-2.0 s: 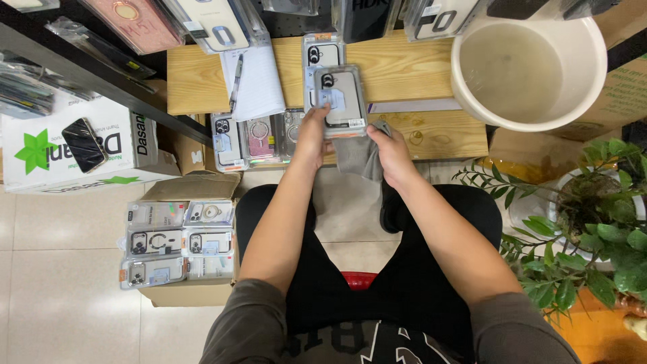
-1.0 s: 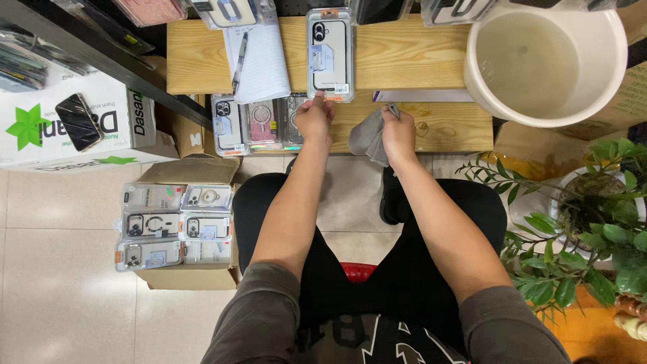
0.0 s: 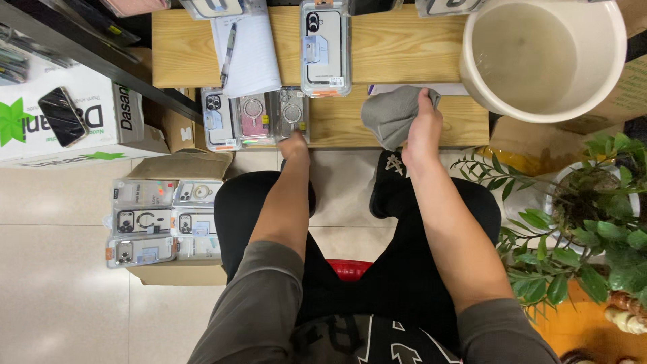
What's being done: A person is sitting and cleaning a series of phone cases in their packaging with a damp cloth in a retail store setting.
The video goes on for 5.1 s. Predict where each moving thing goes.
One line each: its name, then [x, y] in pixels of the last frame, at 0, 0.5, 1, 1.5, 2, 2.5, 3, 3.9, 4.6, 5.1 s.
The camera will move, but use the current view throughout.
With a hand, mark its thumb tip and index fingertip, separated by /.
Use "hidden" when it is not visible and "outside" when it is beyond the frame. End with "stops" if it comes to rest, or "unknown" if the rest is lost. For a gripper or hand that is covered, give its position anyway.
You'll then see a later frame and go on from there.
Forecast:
gray cleaning cloth: [391, 114] [394, 91] [412, 76] [429, 72] [409, 102] [383, 81] [379, 84] [358, 140] [344, 107] [334, 133]
silver glitter phone case in plastic bag: [292, 112] [288, 100] [343, 108] [384, 68] [377, 99] [357, 114] [359, 140] [306, 86] [341, 100] [299, 83]
left hand: [298, 131]/[287, 143] [295, 124]/[297, 133] [345, 128]/[331, 125] [372, 124]/[357, 98] [374, 133]/[365, 102] [365, 134]/[357, 91] [355, 139]/[371, 111] [285, 71]/[284, 53] [308, 89]/[339, 84] [265, 65]/[282, 57]
right hand: [420, 79]/[424, 97] [427, 51]/[428, 73] [440, 54]/[425, 62] [446, 39]/[438, 58] [393, 93]/[392, 95] [379, 132]/[377, 83] [357, 133]/[362, 83] [370, 136]/[359, 150] [329, 159]/[325, 115] [352, 162]/[330, 149]

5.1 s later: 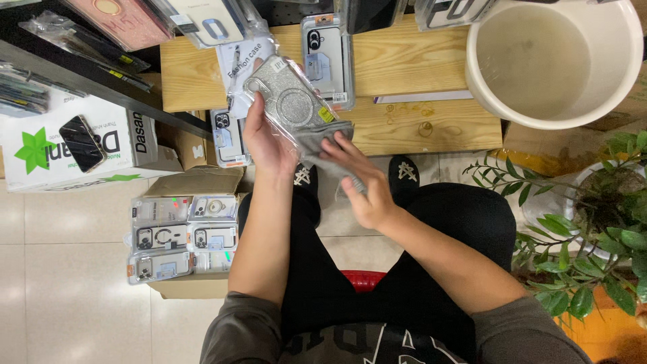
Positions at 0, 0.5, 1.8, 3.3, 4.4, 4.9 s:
gray cleaning cloth: [329, 150] [398, 122] [390, 109] [382, 113] [406, 104] [362, 149]
silver glitter phone case in plastic bag: [289, 102] [334, 98] [353, 122] [348, 120] [352, 112] [322, 96]
left hand: [252, 84]/[271, 73] [338, 122]/[333, 129] [357, 137]/[363, 137] [357, 139]/[357, 121] [357, 129]/[352, 115] [323, 112]/[318, 103]
right hand: [348, 181]/[326, 166] [411, 132]/[398, 113] [401, 147]/[388, 99] [386, 118]/[379, 109] [408, 111]/[411, 112] [375, 128]/[362, 143]

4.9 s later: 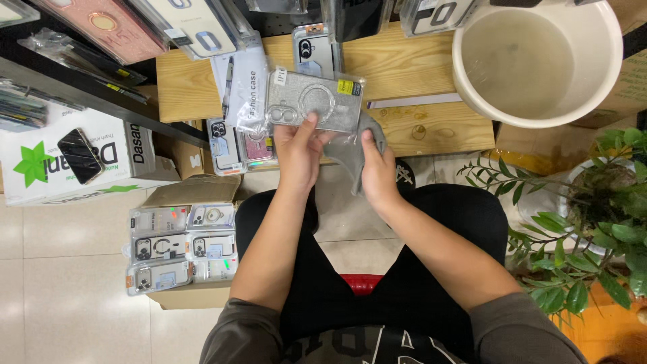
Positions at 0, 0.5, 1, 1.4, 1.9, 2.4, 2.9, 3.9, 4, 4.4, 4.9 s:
gray cleaning cloth: [355, 152] [346, 170] [327, 155] [360, 113] [386, 110] [322, 164] [379, 108] [354, 146] [359, 143] [389, 123] [365, 117]
silver glitter phone case in plastic bag: [314, 101] [303, 116] [319, 117] [343, 140] [345, 139] [328, 119] [361, 162] [341, 143] [346, 142] [366, 149] [353, 152]
left hand: [316, 116]/[310, 108] [284, 114]/[290, 80] [292, 118]/[328, 98] [337, 123]/[363, 114] [328, 118]/[350, 113] [315, 119]/[319, 97] [362, 142]/[366, 124] [331, 131]/[321, 100] [339, 135]/[329, 102] [364, 147]/[358, 116] [356, 148]/[359, 120]
right hand: [367, 130]/[355, 146] [354, 133]/[354, 142] [313, 206]/[307, 161] [348, 158]/[346, 110] [409, 122]/[390, 123] [327, 207]/[311, 171] [393, 138]/[376, 99] [363, 170]/[348, 133] [371, 164]/[355, 127] [405, 139]/[381, 102] [374, 141]/[356, 111]

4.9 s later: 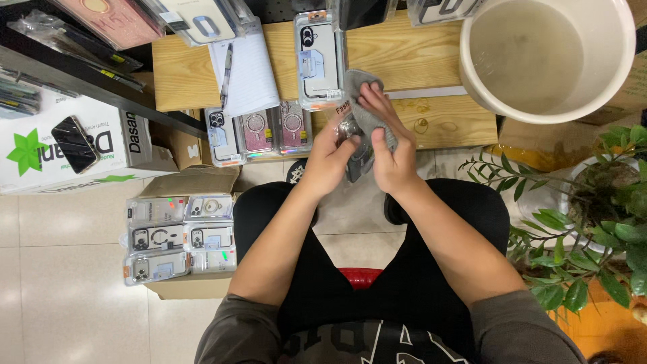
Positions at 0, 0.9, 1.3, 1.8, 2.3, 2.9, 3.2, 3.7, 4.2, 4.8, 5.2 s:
gray cleaning cloth: [367, 109] [364, 129] [401, 109] [358, 119] [356, 125] [397, 115] [353, 128] [387, 117] [382, 126] [350, 135] [350, 120]
silver glitter phone case in plastic bag: [354, 146] [351, 149] [349, 151] [345, 172] [344, 179] [345, 163] [346, 181] [354, 165] [343, 137] [313, 105] [342, 125]
left hand: [357, 142]/[360, 113] [362, 157]/[361, 158] [355, 148]/[361, 110] [351, 165]/[359, 134] [348, 170]/[357, 142] [349, 149]/[348, 100] [358, 151]/[365, 123] [358, 149]/[358, 105] [339, 115]/[323, 110] [301, 114]/[300, 87] [304, 118]/[353, 108]
right hand: [375, 135]/[358, 103] [340, 169]/[326, 137] [421, 97]/[402, 103] [352, 174]/[332, 129] [351, 178]/[328, 142] [417, 115]/[423, 113] [353, 165]/[335, 122] [394, 104]/[392, 110] [374, 108]/[376, 108] [335, 176]/[327, 141] [328, 162]/[324, 118]

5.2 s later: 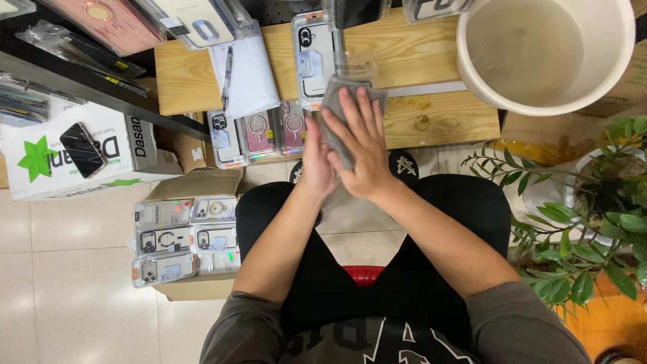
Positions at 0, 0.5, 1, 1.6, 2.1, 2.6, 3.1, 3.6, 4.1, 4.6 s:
gray cleaning cloth: [350, 115] [407, 88] [339, 144] [409, 98] [327, 162] [352, 124] [392, 96] [322, 160] [361, 110] [399, 99]
silver glitter phone case in plastic bag: [342, 121] [363, 136] [310, 108] [362, 136] [317, 104] [342, 132] [374, 153] [302, 101] [350, 142] [355, 142]
left hand: [304, 115]/[353, 104] [356, 143]/[353, 90] [296, 113]/[300, 81] [347, 142]/[347, 104] [279, 99]/[297, 68] [310, 124]/[354, 105] [382, 159]/[373, 106] [289, 111]/[303, 82] [345, 122]/[363, 103] [360, 144]/[363, 104]
right hand: [329, 158]/[324, 114] [428, 75]/[427, 79] [329, 167]/[329, 131] [402, 87]/[389, 74] [306, 204]/[296, 166] [334, 162]/[329, 118] [410, 103]/[402, 83] [310, 201]/[301, 160] [351, 145]/[353, 97] [415, 109]/[400, 106]

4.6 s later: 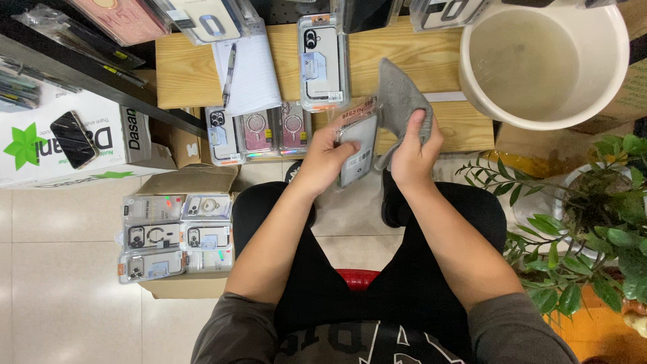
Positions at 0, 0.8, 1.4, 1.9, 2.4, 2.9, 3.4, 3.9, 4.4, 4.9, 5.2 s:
gray cleaning cloth: [402, 107] [363, 141] [400, 115] [365, 141] [402, 116] [365, 131] [366, 129] [395, 128] [390, 113] [373, 130] [390, 121]
silver glitter phone case in plastic bag: [357, 148] [354, 149] [352, 151] [350, 156] [361, 158] [353, 182] [348, 181] [352, 183] [355, 170] [352, 176] [354, 176]
left hand: [361, 150]/[366, 110] [365, 170]/[375, 153] [354, 155]/[362, 107] [358, 159]/[356, 101] [361, 163]/[366, 108] [361, 172]/[373, 153] [352, 177]/[361, 154] [355, 181]/[362, 131] [362, 167]/[370, 125] [357, 172]/[363, 120] [356, 176]/[365, 119]
right hand: [418, 118]/[403, 114] [340, 195]/[324, 157] [421, 107]/[405, 113] [372, 150]/[361, 115] [419, 104]/[419, 106] [349, 177]/[334, 137] [352, 172]/[339, 139] [399, 128]/[382, 123] [380, 166]/[373, 112] [368, 146]/[359, 111] [387, 113]/[372, 110]

